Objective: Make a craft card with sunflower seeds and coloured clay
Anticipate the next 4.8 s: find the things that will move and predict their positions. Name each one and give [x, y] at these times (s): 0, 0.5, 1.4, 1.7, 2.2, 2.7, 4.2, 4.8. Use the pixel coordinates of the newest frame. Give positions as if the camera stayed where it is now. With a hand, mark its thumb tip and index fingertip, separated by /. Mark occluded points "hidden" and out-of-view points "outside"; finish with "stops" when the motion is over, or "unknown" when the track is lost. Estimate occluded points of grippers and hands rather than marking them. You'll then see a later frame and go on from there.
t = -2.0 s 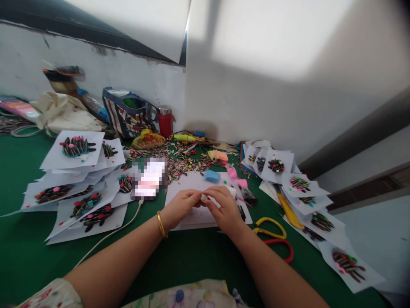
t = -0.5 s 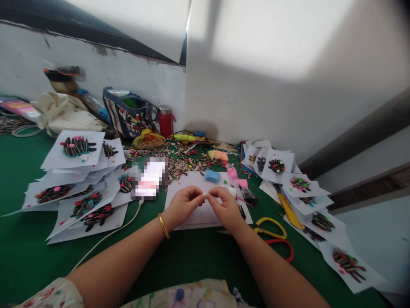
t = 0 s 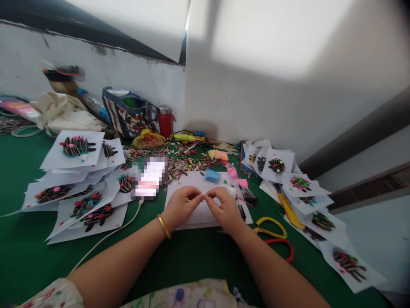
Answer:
left hand: [205, 195]/[202, 199] [205, 196]/[203, 199] [205, 194]/[204, 198] [207, 197]/[204, 191] [202, 191]/[205, 193] [205, 195]/[203, 198] [204, 194]/[202, 194] [206, 196]/[205, 199]

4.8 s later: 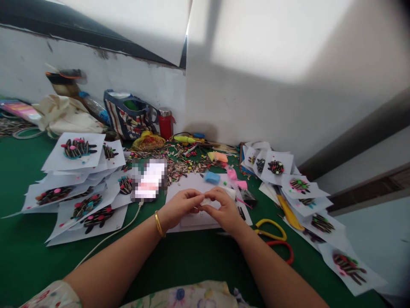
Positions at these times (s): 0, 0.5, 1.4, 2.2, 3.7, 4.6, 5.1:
left hand: [205, 198]/[205, 201] [207, 201]/[203, 209] [207, 200]/[205, 201] [207, 201]/[205, 199] [207, 200]/[202, 209] [205, 196]/[203, 198] [205, 198]/[205, 197]
right hand: [202, 206]/[202, 197] [201, 208]/[198, 197] [210, 198]/[203, 195] [210, 198]/[208, 198] [205, 204]/[201, 198] [206, 200]/[203, 195] [209, 197]/[206, 198]

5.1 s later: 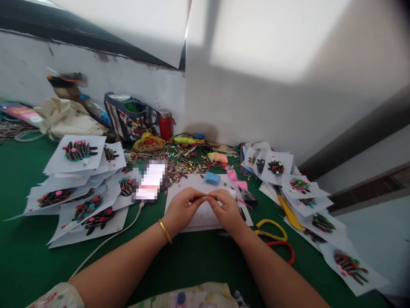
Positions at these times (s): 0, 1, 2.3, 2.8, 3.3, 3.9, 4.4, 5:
small piece of white clay: [206, 196] [205, 196] [194, 196] [195, 206] [194, 208] stops
left hand: [206, 199]/[205, 198] [205, 200]/[207, 196] [197, 191]/[195, 192] [197, 205]/[196, 206] [191, 200]/[193, 201] [188, 206]/[196, 207] [190, 209]/[196, 209] [191, 204]/[192, 208]
right hand: [210, 198]/[206, 199] [207, 199]/[205, 202] [204, 213]/[200, 198] [204, 211]/[201, 197] [206, 209]/[200, 200] [204, 212]/[196, 208] stops

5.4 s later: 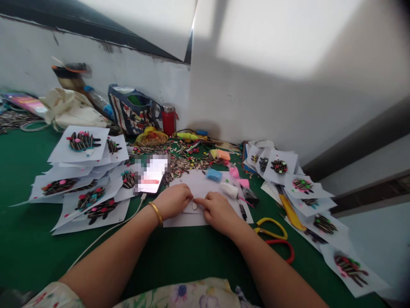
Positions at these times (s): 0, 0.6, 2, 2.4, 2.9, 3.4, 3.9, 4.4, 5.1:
left hand: [191, 198]/[194, 202] [189, 200]/[197, 203] [189, 199]/[196, 200] [192, 206]/[191, 201] [194, 211]/[191, 201] stops

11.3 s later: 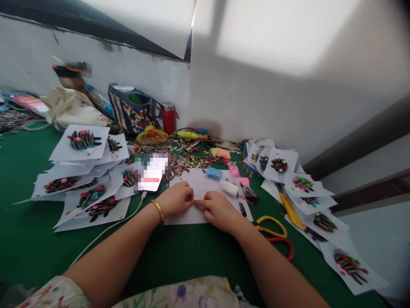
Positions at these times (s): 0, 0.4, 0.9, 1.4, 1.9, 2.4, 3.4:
left hand: [191, 201]/[191, 202] [191, 201]/[193, 203] [190, 203]/[190, 200] [192, 202]/[192, 202] [189, 201]/[191, 203] [190, 192]/[195, 190] [202, 190]/[201, 188]
right hand: [206, 210]/[193, 202] [207, 207]/[195, 199] [204, 211]/[192, 202] [205, 209]/[192, 202] [204, 210]/[193, 204] [205, 209]/[194, 204] [220, 190]/[219, 182]

